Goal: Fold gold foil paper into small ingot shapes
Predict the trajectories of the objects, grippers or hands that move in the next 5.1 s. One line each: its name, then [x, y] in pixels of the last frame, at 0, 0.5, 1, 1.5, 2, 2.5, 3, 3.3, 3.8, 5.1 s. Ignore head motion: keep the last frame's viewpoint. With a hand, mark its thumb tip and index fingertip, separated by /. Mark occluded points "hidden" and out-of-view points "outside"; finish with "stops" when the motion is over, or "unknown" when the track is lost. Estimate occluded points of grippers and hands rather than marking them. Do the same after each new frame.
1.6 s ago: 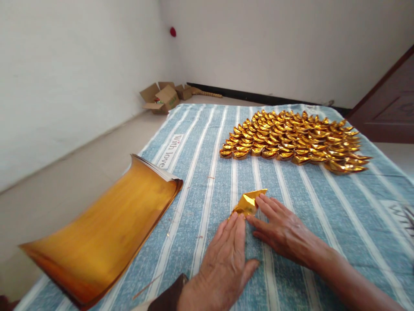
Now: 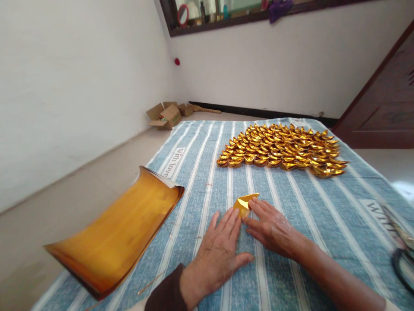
left hand: [252, 260]/[246, 220] [241, 248]/[239, 223] [238, 217]/[236, 223] [237, 214]/[233, 220] [234, 219]/[231, 220] [233, 217]/[232, 218] [234, 218]/[236, 209] [233, 218]/[236, 209] [229, 208]/[234, 212] [237, 211]/[235, 221]
right hand: [249, 228]/[242, 218] [249, 228]/[244, 220] [251, 225]/[247, 222] [250, 231]/[239, 218] [251, 229]/[248, 223] [254, 209]/[247, 211] [251, 197]/[250, 191] [251, 202]/[250, 200] [250, 210]/[252, 213] [248, 213]/[248, 216]

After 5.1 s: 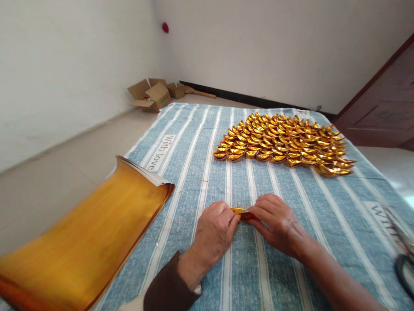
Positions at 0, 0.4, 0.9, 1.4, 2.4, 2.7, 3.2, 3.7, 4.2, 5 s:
left hand: [237, 215]/[234, 225] [236, 212]/[233, 223] [235, 211]/[233, 222] [234, 211]/[233, 221] [235, 211]/[233, 220] [235, 210]/[233, 220] [235, 211]/[233, 220] [235, 211]/[232, 220] [230, 215]/[232, 224] [229, 214]/[231, 221]

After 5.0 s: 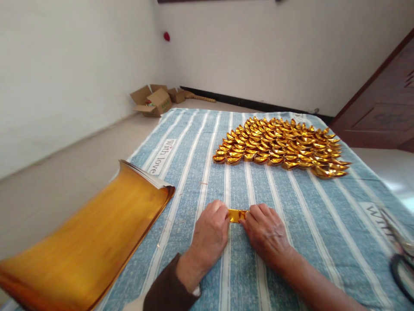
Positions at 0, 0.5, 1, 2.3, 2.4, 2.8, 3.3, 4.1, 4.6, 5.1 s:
small folded gold foil paper: [237, 216] [240, 214] [241, 216] [244, 217] [244, 217] [242, 217] [241, 217] [242, 217] [237, 223] [251, 211]
left hand: [228, 215]/[230, 222] [243, 239]/[243, 218] [246, 242]/[246, 220] [247, 260]/[245, 222] [246, 261]/[244, 222] [240, 260]/[241, 221] [231, 258]/[232, 223] [234, 212]/[235, 217] [239, 218]/[239, 218] [246, 215]/[245, 220]
right hand: [243, 217]/[247, 226] [244, 219]/[245, 224] [246, 225]/[244, 225] [251, 236]/[246, 226] [251, 236]/[247, 226] [251, 236]/[247, 226] [251, 235]/[246, 226] [250, 233]/[246, 227] [250, 235]/[245, 227] [259, 216]/[257, 205]

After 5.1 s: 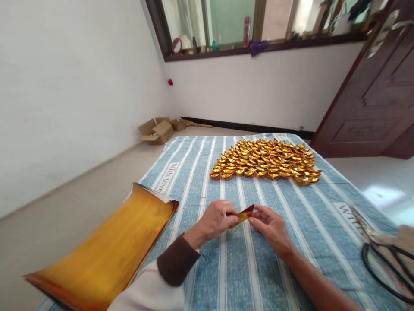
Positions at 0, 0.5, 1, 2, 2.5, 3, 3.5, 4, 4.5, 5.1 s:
small folded gold foil paper: [242, 216] [237, 228] [237, 234] [237, 231] [237, 228] stops
left hand: [238, 219]/[237, 224] [234, 229]/[236, 233] [234, 238]/[239, 239] [236, 235]/[238, 240] [237, 238]/[237, 240] [237, 238]/[238, 240] [234, 238]/[236, 242] [234, 230]/[238, 236] [237, 236]/[237, 234] [237, 235]/[237, 234]
right hand: [249, 219]/[247, 211] [246, 237]/[242, 241] [245, 246]/[239, 245] [244, 244]/[238, 249] [242, 239]/[239, 246] [242, 237]/[240, 246] [243, 234]/[242, 245] stops

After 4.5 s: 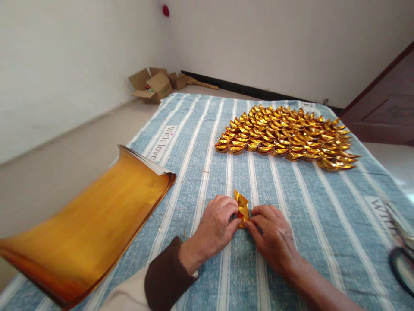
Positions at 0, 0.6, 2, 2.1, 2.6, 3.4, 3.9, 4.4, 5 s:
left hand: [242, 220]/[242, 218] [242, 219]/[242, 218] [241, 214]/[242, 218] [241, 214]/[242, 218] [239, 213]/[239, 217] [242, 213]/[243, 209] [241, 212]/[240, 212] [240, 211]/[242, 214] [239, 211]/[244, 214]
right hand: [248, 219]/[248, 229] [248, 218]/[249, 229] [247, 217]/[250, 228] [248, 217]/[249, 228] [245, 224]/[241, 220] [244, 223]/[241, 222] [244, 223]/[240, 220] [243, 223]/[241, 223] [240, 220]/[245, 228]

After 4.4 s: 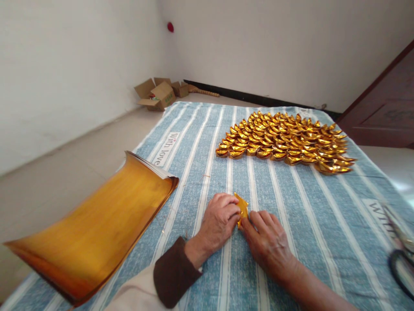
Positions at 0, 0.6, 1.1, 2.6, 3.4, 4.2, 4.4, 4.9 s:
left hand: [240, 214]/[242, 216] [240, 213]/[244, 216] [240, 212]/[244, 215] [234, 206]/[234, 206] [237, 211]/[237, 212] [241, 212]/[242, 216] [242, 213]/[243, 218] [238, 209]/[238, 215]
right hand: [243, 225]/[242, 225] [240, 222]/[245, 231] [240, 221]/[245, 225] [238, 236]/[235, 244] [239, 238]/[234, 240] [242, 219]/[243, 227] [241, 220]/[242, 228] [245, 223]/[238, 219]

